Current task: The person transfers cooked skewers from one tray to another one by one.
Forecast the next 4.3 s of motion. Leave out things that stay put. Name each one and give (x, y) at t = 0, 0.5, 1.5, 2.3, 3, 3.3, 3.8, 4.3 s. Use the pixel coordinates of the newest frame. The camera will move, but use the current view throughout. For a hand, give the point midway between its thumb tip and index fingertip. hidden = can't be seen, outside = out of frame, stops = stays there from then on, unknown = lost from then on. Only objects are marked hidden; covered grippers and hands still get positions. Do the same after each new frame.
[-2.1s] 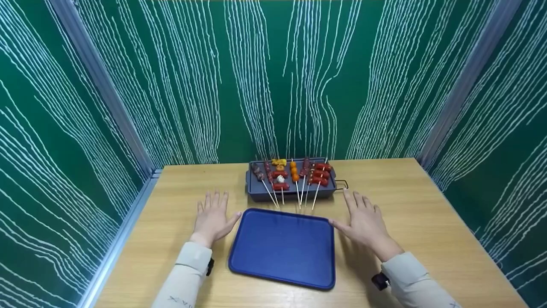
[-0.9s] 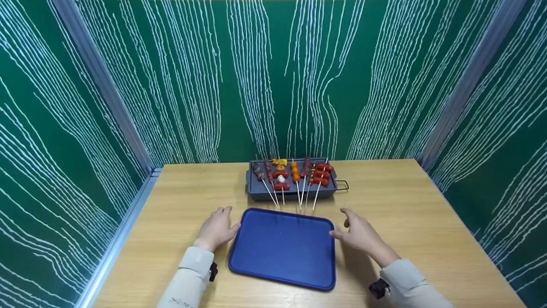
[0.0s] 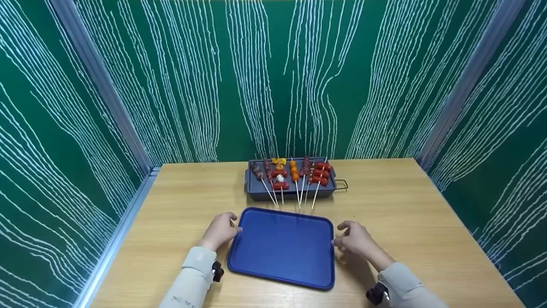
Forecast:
left hand: (251, 222) (252, 226) (248, 230) (245, 231) (249, 236) (251, 237) stops

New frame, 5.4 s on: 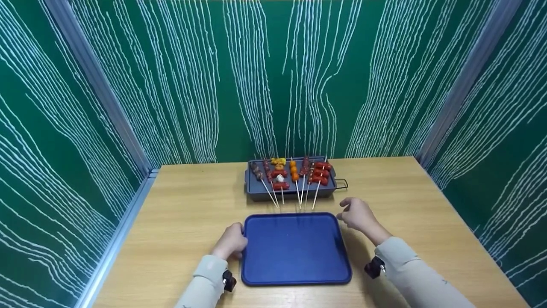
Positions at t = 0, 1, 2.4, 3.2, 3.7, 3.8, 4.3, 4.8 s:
right hand: (350, 210) (341, 196) (328, 193) (324, 195) (323, 193) (323, 192) (324, 193) (330, 192)

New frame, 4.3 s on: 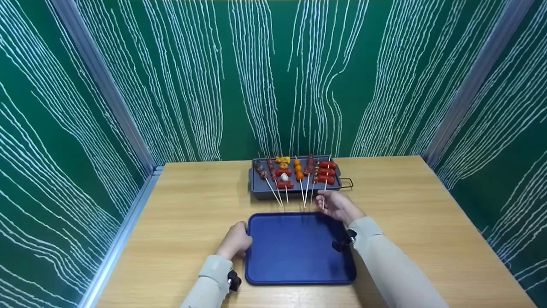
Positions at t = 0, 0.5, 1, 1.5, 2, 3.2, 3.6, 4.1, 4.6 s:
skewer with three red sausages: (327, 172) (327, 171) (329, 169) (331, 165) (330, 164) (333, 169) (335, 176) (335, 184) (335, 194)
right hand: (329, 192) (334, 191) (337, 189) (339, 187) (340, 187) (344, 196) (348, 203) (348, 212) (350, 223)

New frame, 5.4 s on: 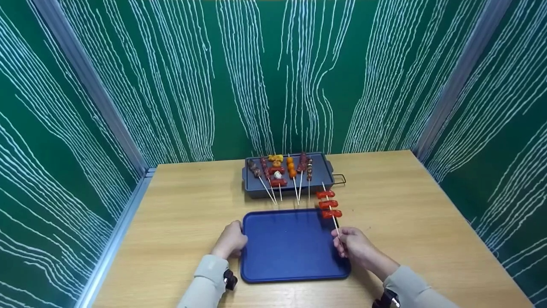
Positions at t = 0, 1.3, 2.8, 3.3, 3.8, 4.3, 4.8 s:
skewer with three red sausages: (328, 204) (327, 221) stops
right hand: (344, 235) (343, 251) (345, 254) (346, 255) (347, 246) (343, 230) (340, 213)

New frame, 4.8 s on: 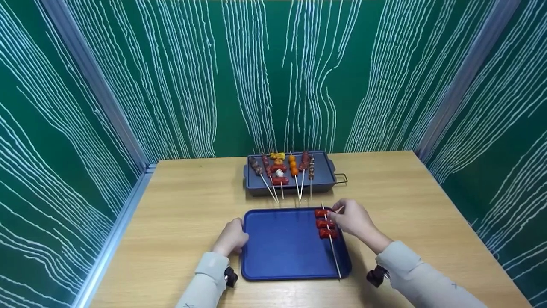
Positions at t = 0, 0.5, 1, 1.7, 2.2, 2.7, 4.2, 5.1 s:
right hand: (342, 212) (339, 201) (336, 192) (332, 184) (330, 185) (326, 186) (319, 191) (323, 192)

